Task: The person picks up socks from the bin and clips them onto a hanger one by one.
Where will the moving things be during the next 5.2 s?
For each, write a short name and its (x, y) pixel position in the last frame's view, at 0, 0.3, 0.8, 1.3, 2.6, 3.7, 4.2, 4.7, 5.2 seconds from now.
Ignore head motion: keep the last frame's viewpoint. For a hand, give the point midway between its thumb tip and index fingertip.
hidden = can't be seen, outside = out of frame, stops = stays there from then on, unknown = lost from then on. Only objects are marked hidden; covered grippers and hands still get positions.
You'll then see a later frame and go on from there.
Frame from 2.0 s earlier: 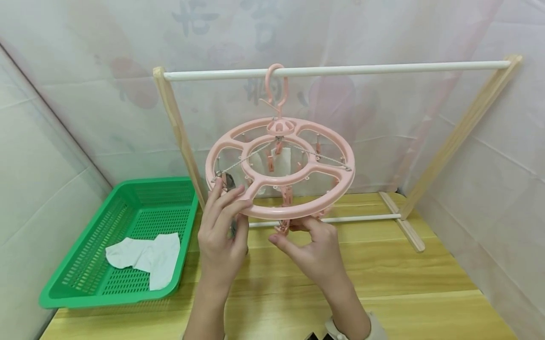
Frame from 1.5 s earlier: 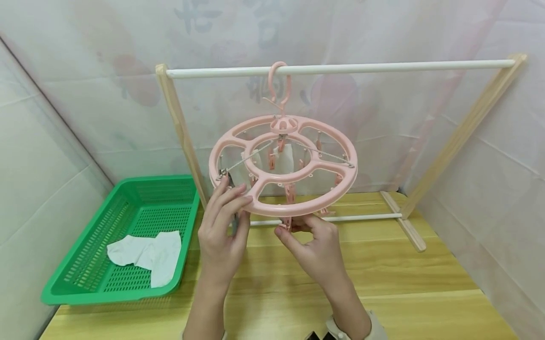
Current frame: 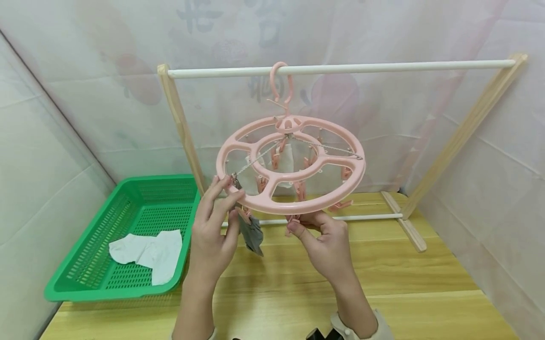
white sock: (165, 255) (165, 255) (165, 255) (165, 255) (167, 259) (173, 242) (199, 244) (230, 245) (253, 244)
left hand: (243, 201) (208, 203) (163, 225) (173, 249) (163, 245) (161, 221) (169, 217) (196, 221) (235, 223)

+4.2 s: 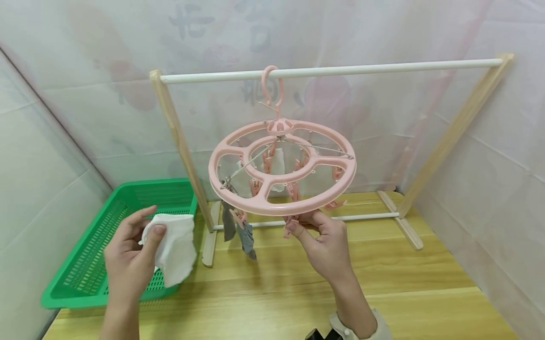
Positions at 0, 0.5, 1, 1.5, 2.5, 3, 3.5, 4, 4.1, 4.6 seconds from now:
white sock: (175, 247) (198, 247) (230, 248) (243, 251) (251, 252) (256, 257) (259, 260) (262, 262) (263, 262) (267, 261)
left hand: (165, 221) (191, 224) (230, 225) (248, 227) (268, 235) (274, 239) (277, 240) (278, 238) stops

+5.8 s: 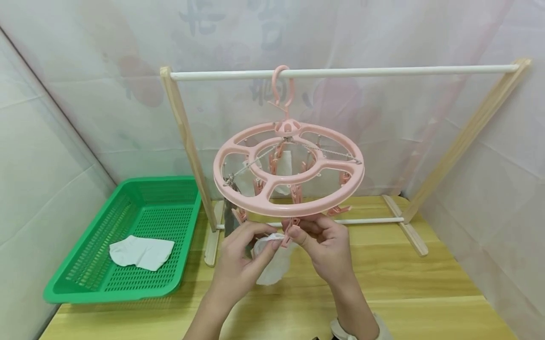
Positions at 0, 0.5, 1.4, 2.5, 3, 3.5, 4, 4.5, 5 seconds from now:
white sock: (275, 261) (291, 263) (259, 256) stops
left hand: (284, 240) (292, 237) (300, 214) (270, 216) (280, 218) (272, 216) (270, 217) unknown
right hand: (299, 225) (296, 230) (293, 231) (332, 206) (320, 213) (318, 234) (288, 232) stops

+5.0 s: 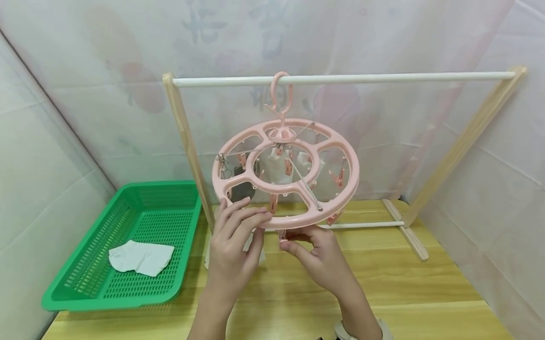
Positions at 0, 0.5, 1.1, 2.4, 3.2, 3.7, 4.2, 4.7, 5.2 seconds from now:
white sock: (141, 258) (141, 258) (141, 258) (141, 258) (157, 262) (156, 265) (153, 262) (151, 257) (156, 255)
left hand: (273, 222) (275, 222) (231, 229) unknown

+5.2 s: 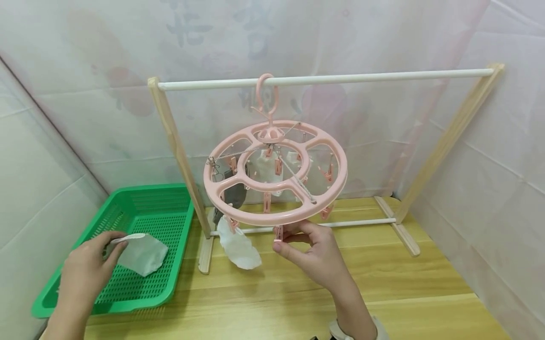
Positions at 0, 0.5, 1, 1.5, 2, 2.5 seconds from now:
white sock: (141, 254) (145, 249) (158, 256) (188, 266) (228, 263) (248, 270)
left hand: (130, 242) (136, 231) (154, 228) (191, 231) (233, 234) (255, 242)

